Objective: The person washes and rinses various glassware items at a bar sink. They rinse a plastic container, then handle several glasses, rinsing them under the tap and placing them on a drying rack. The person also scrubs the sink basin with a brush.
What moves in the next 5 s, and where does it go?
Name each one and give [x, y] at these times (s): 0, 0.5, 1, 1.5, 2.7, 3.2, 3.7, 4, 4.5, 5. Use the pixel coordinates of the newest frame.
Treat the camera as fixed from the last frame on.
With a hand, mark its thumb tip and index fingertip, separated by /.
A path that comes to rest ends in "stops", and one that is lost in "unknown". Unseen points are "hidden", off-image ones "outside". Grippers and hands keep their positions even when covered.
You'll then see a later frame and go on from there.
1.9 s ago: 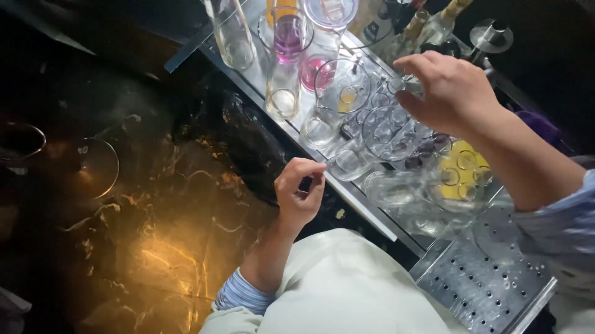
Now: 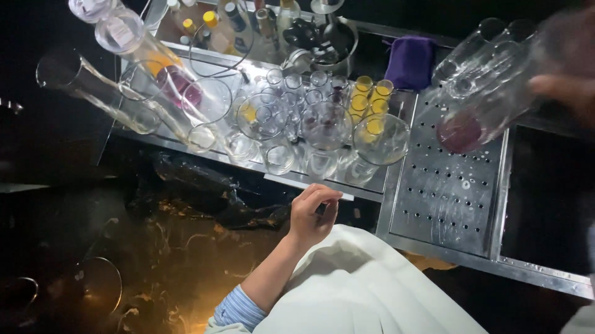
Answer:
clear carafe with purple juice: [156, 67] [156, 67] [156, 67] [181, 77] hidden hidden [591, 185] [544, 165] [534, 131] [532, 131]
clear carafe with orange juice: [135, 45] [135, 45] [135, 45] [135, 45] [156, 44] outside [459, 61] [487, 153] [478, 152] [485, 166]
clear round plastic lid: [119, 31] [119, 31] [119, 31] [156, 46] hidden hidden outside outside [573, 110] outside
clear round plastic lid: [91, 6] hidden hidden hidden outside hidden hidden hidden [508, 137] [530, 141]
left hand: [336, 201]/[343, 197] [310, 184]/[315, 183] [207, 180]/[203, 175] [159, 174]/[151, 167] [152, 14]/outside outside [513, 40]/outside [518, 180]/[576, 112] [508, 179]/[527, 124] [513, 188]/[554, 130]

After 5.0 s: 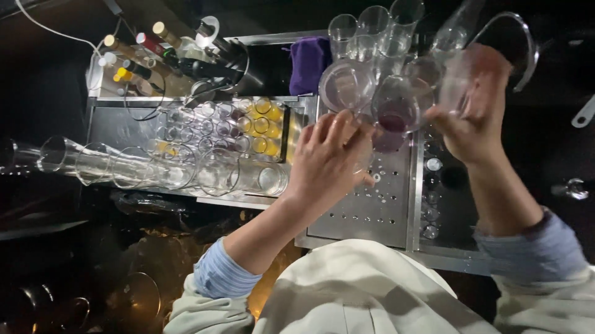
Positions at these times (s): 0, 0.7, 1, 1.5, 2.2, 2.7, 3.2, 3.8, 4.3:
clear carafe with orange juice: [351, 162] [341, 153] stops
clear round plastic lid: [462, 83] [471, 139] [473, 170] [485, 192] [513, 197] [477, 200] [479, 186] [487, 179] [465, 165]
clear round plastic lid: [342, 144] hidden hidden hidden [446, 208] [458, 220] [468, 215] [481, 213] [472, 205]
clear round plastic lid: [348, 85] [348, 87] [346, 84] [343, 71] [443, 213] hidden hidden hidden hidden
left hand: [370, 182]/[371, 125] [353, 117]/[359, 67] [350, 114]/[358, 67] [339, 82]/[365, 55] [428, 206]/[457, 182] [458, 200]/[450, 181] [499, 198]/[472, 190] [519, 192]/[486, 185] [478, 172]/[461, 168]
right hand: [429, 109]/[473, 45] [436, 147]/[477, 121] [445, 178]/[481, 155] [458, 199]/[493, 176] [552, 193]/[508, 175] [514, 195]/[483, 191] [498, 186]/[484, 178] [505, 178]/[495, 160] outside

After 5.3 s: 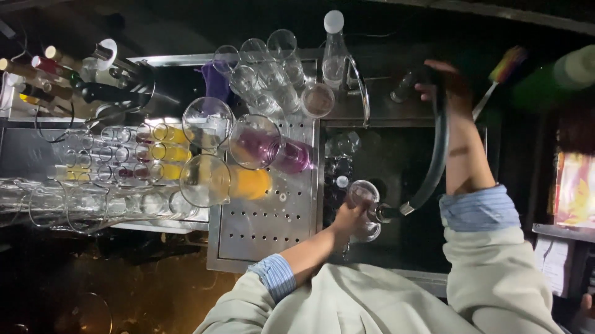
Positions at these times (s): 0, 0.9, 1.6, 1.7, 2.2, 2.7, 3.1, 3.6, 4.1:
clear round plastic lid: [363, 195] [374, 194] [374, 196] [370, 193] [368, 190] [371, 189] [361, 165] [362, 172] [301, 187]
clear round plastic lid: [366, 228] [376, 232] [377, 233] [374, 231] [372, 227] [373, 221] [369, 197] hidden hidden
black flexible faucet hose: [440, 139] [440, 139] [440, 139] [440, 139] [440, 139] [463, 137] [456, 137] [455, 132] [461, 134]
left hand: [369, 198]/[367, 200] [368, 197]/[371, 205] [383, 214]/[382, 210] [376, 204]/[376, 209] [380, 193]/[372, 199] [376, 193]/[377, 191] [381, 170]/[370, 173] [368, 186]/[357, 178] [314, 193]/[310, 189]
right hand: [437, 69]/[428, 62] [430, 132]/[432, 125] [429, 94]/[437, 76] [425, 96]/[439, 83] [428, 140]/[425, 116] [428, 192]/[410, 203] [411, 197]/[407, 209] [391, 225]/[406, 219] [325, 92]/[337, 99]

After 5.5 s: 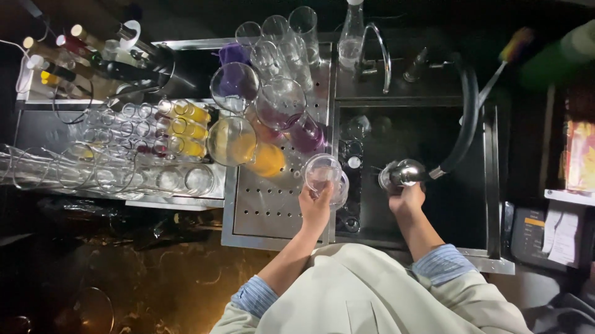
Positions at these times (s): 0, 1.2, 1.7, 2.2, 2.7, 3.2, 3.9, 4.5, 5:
clear round plastic lid: [323, 173] [335, 172] [346, 163] [383, 165] [414, 136] [423, 130] [403, 142] [408, 140] [369, 169]
clear round plastic lid: [398, 178] [427, 105] [418, 82] [445, 102] [517, 90] [520, 89] [467, 114] [467, 119] [433, 153]
left hand: [336, 183]/[327, 176] [343, 180]/[335, 180] [357, 169]/[349, 174] [376, 178]/[375, 152] [396, 151]/[406, 117] [399, 149]/[406, 116] [386, 154]/[388, 130] [383, 154]/[378, 137] [356, 183]/[350, 173]
right hand: [414, 170]/[411, 177] [429, 100]/[449, 86] [419, 75]/[428, 74] [449, 109]/[475, 102] [521, 90]/[554, 81] [522, 94]/[560, 76] [468, 114]/[497, 102] [459, 120]/[496, 104] [433, 154]/[454, 145]

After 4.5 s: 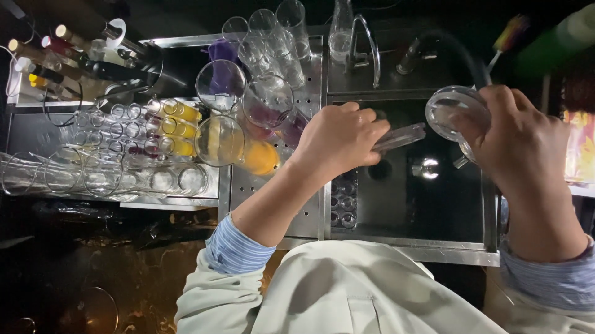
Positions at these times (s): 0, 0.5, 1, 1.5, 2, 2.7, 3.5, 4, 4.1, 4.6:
clear round plastic lid: [399, 137] [363, 167] [351, 180] [352, 186] [357, 178] [410, 148] [414, 139] [427, 146] [430, 148] [436, 150]
clear round plastic lid: [457, 115] [426, 150] [407, 156] [403, 171] [394, 169] [435, 181] [440, 176] [446, 176] [450, 177] [455, 181]
left hand: [375, 152]/[369, 135] [350, 182]/[343, 172] [343, 195]/[332, 190] [346, 193]/[332, 192] [363, 189]/[346, 189] [397, 171]/[394, 135] [399, 162]/[405, 121] [408, 146]/[416, 129] [420, 160]/[422, 134] [424, 166]/[428, 137]
right hand: [451, 116]/[488, 98] [426, 150]/[448, 141] [410, 157]/[423, 146] [409, 163]/[418, 150] [414, 160]/[407, 156] [444, 156]/[441, 127] [462, 118]/[423, 95] [448, 99]/[416, 105] [447, 98]/[418, 107] [450, 102]/[430, 105]

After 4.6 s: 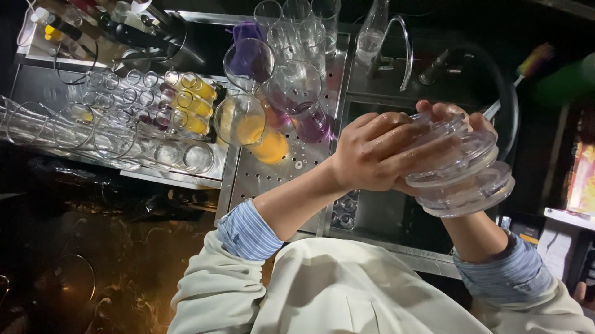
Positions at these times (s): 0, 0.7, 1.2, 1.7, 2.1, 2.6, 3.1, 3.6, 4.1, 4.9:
clear round plastic lid: [452, 160] [383, 163] [380, 176] [347, 180] [223, 223] [155, 241] [301, 248] [379, 166] [364, 183] [93, 287]
clear round plastic lid: [467, 192] [394, 174] [394, 182] [357, 188] [231, 232] [165, 250] [302, 275] [385, 180] [372, 194] [106, 292]
left hand: [440, 173]/[450, 144] [377, 169]/[370, 158] [373, 195]/[370, 179] [352, 200]/[337, 186] [234, 240]/[222, 214] [181, 258]/[155, 237] [292, 251]/[285, 235] [383, 194]/[372, 175] [367, 209]/[355, 185] [99, 312]/[71, 296]
right hand: [471, 115]/[452, 115] [415, 159]/[397, 140] [408, 179]/[384, 166] [349, 194]/[351, 179] [226, 228]/[244, 205] [150, 260]/[170, 225] [316, 242]/[317, 215] [390, 172]/[382, 171] [369, 220]/[363, 183] [129, 295]/[120, 267]

